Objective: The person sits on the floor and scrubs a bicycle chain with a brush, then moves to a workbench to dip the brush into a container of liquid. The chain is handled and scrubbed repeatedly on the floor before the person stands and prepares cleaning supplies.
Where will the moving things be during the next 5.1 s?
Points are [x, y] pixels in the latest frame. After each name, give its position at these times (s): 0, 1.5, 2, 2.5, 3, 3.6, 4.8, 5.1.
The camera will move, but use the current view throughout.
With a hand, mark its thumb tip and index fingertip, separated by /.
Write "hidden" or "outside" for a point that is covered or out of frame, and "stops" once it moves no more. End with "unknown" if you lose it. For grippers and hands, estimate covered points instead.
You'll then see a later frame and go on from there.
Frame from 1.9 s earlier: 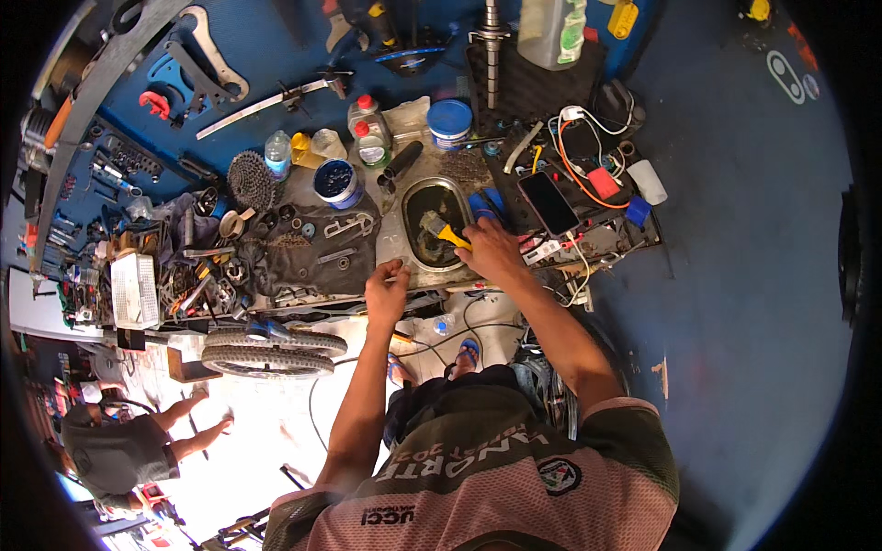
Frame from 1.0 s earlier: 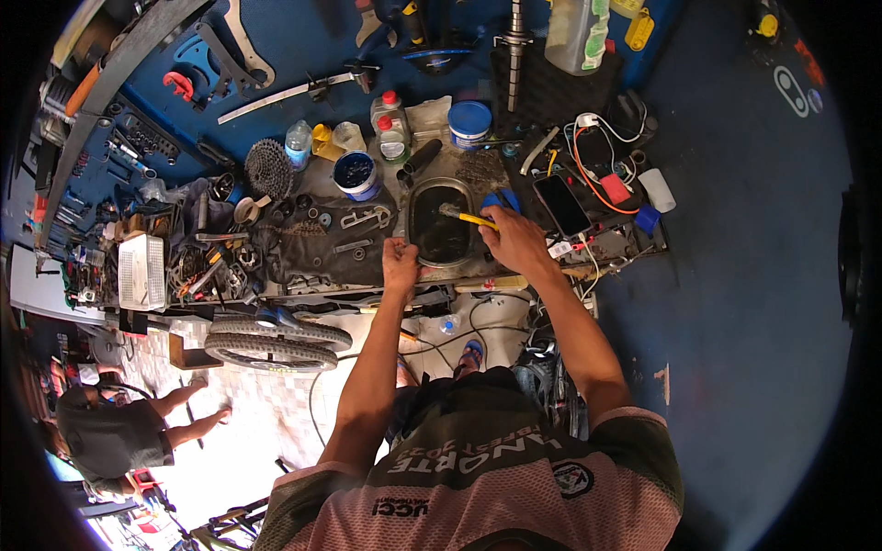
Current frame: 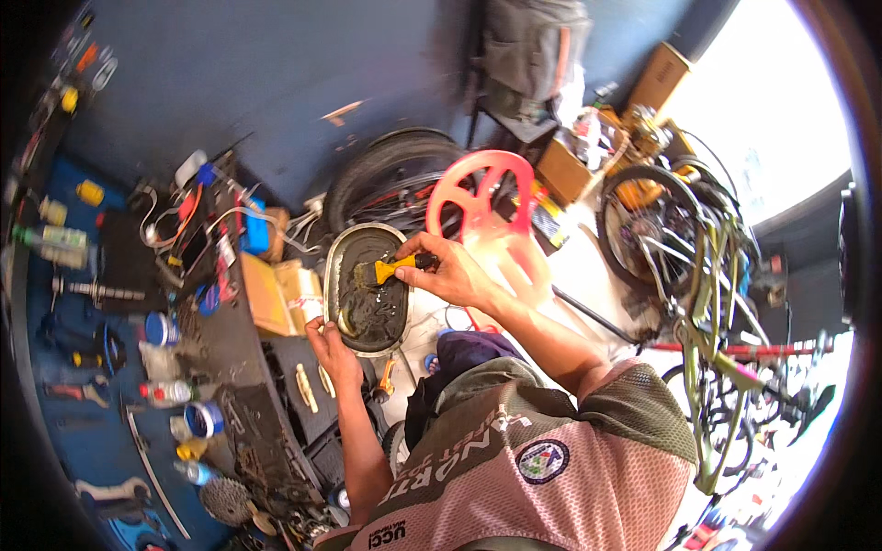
oval metal tray: [368, 289] [619, 163] [595, 138] [592, 133] [593, 134] [593, 135] [593, 131] [590, 141]
yellow-handled brush: [389, 269] [650, 157] [602, 140] [605, 141] [602, 148] [601, 139] [593, 152] [596, 152]
left hand: [327, 323]/[326, 319] [589, 162]/[583, 161] [574, 142]/[567, 138] [573, 136]/[569, 133] [574, 133]/[571, 130] [575, 129]/[573, 127] [577, 128]/[577, 124] [572, 135]/[572, 131]
right hand: [399, 274]/[402, 258] [654, 161]/[654, 154] [603, 141]/[603, 141] [608, 142]/[608, 144] [605, 148]/[603, 152] [603, 139]/[601, 140] [595, 157]/[595, 154] [598, 157]/[599, 154]

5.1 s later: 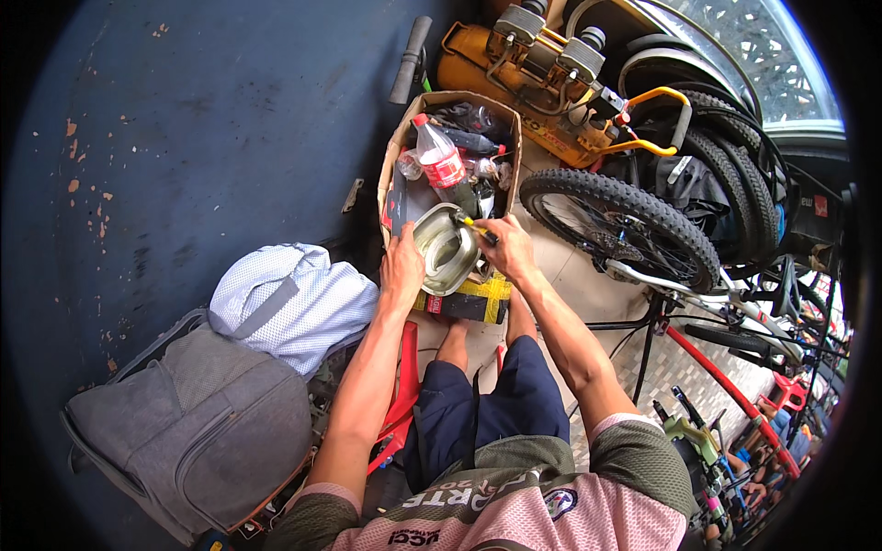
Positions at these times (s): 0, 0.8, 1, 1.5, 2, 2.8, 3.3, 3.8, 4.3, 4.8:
oval metal tray: [444, 249] [443, 245] [440, 241] [442, 269] [437, 267] [441, 267] [434, 248] [440, 255] [451, 253] [444, 279]
yellow-handled brush: [471, 225] [478, 231] [455, 252] [480, 245] [478, 243] [457, 237] [463, 245] [468, 238] [473, 211] [492, 178]
left hand: [410, 243]/[408, 222] [416, 242]/[412, 223] [412, 237]/[409, 217] [406, 276]/[402, 260] [402, 278]/[398, 264] [412, 275]/[406, 256] [411, 256]/[405, 235] [415, 259]/[411, 235] [414, 262]/[406, 240] [408, 286]/[402, 266]
right hand: [478, 238]/[478, 225] [484, 229]/[486, 227] [467, 250]/[468, 242] [487, 248]/[487, 243] [478, 250]/[479, 241] [463, 244]/[461, 232] [469, 255]/[470, 244] [480, 254]/[469, 244] [479, 226]/[479, 211] [500, 190]/[500, 177]

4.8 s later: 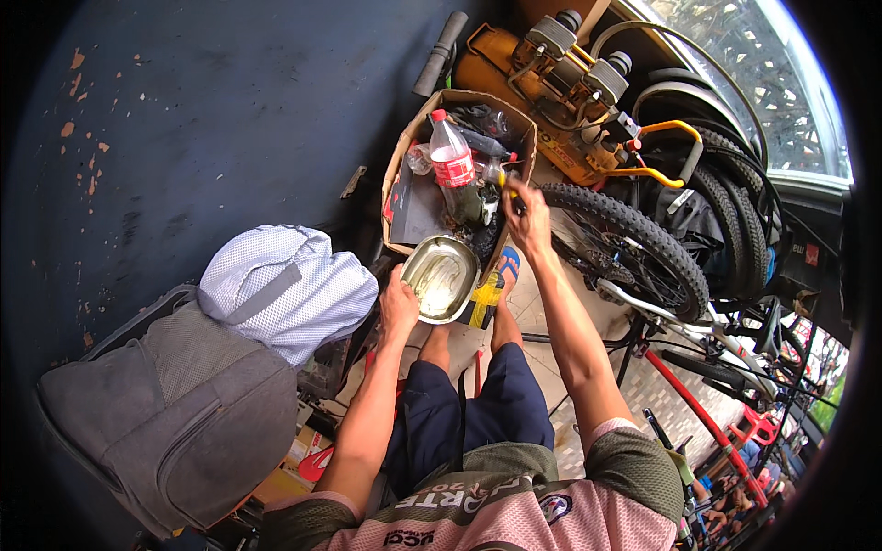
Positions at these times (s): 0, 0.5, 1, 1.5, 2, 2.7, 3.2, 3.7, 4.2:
oval metal tray: [440, 280] [439, 274] [429, 267] [432, 262] [434, 262] [433, 261] [430, 260] [429, 263] [430, 241]
yellow-handled brush: [506, 185] [517, 144] [504, 162] [502, 186] [496, 194] [506, 161] [477, 145] hidden hidden
plastic bottle with red label: [453, 165] [453, 165] [453, 165] [453, 165] [453, 165] [453, 165] [453, 165] [457, 173] [485, 197]
red bottle cap: [438, 116] [438, 116] [438, 116] [438, 116] [438, 116] [438, 116] [438, 116] [438, 120] [511, 206]
right hand: [512, 198]/[514, 185] [521, 181]/[525, 160] [513, 193]/[516, 175] [506, 208]/[509, 193] [499, 210]/[502, 196] [506, 192]/[512, 176] [476, 157]/[474, 147] [435, 133]/[448, 112] [509, 217]/[518, 199]

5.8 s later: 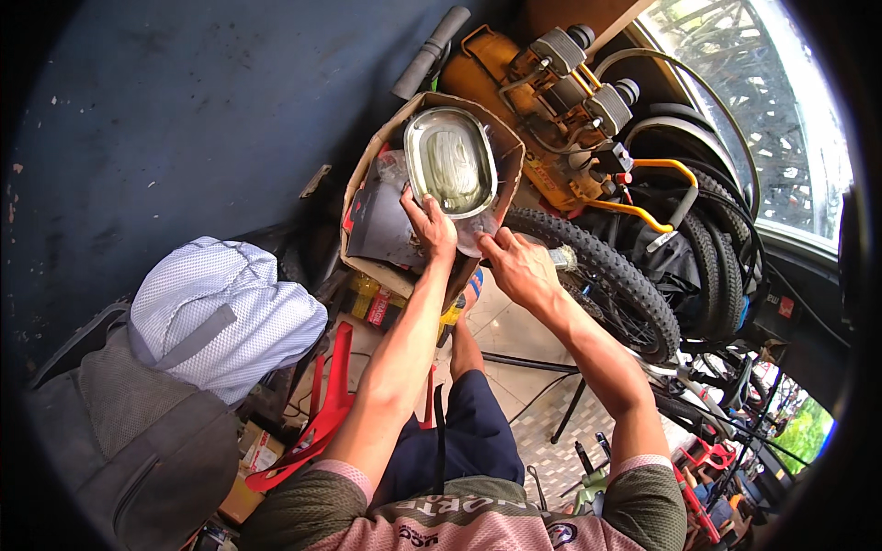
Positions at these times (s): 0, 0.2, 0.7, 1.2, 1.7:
oval metal tray: [451, 163] [436, 158] [378, 213] [386, 236] [396, 234]
yellow-handled brush: [549, 258] [546, 251] [548, 254] [519, 176] [515, 132]
left hand: [426, 195]/[414, 184] [409, 192]/[398, 179] [355, 248]/[342, 233] [361, 267]/[352, 254] [361, 260]/[355, 244]
right hand: [488, 261]/[484, 243] [491, 264]/[477, 248] [485, 253]/[491, 241] [495, 176]/[494, 173] [466, 118]/[474, 117]

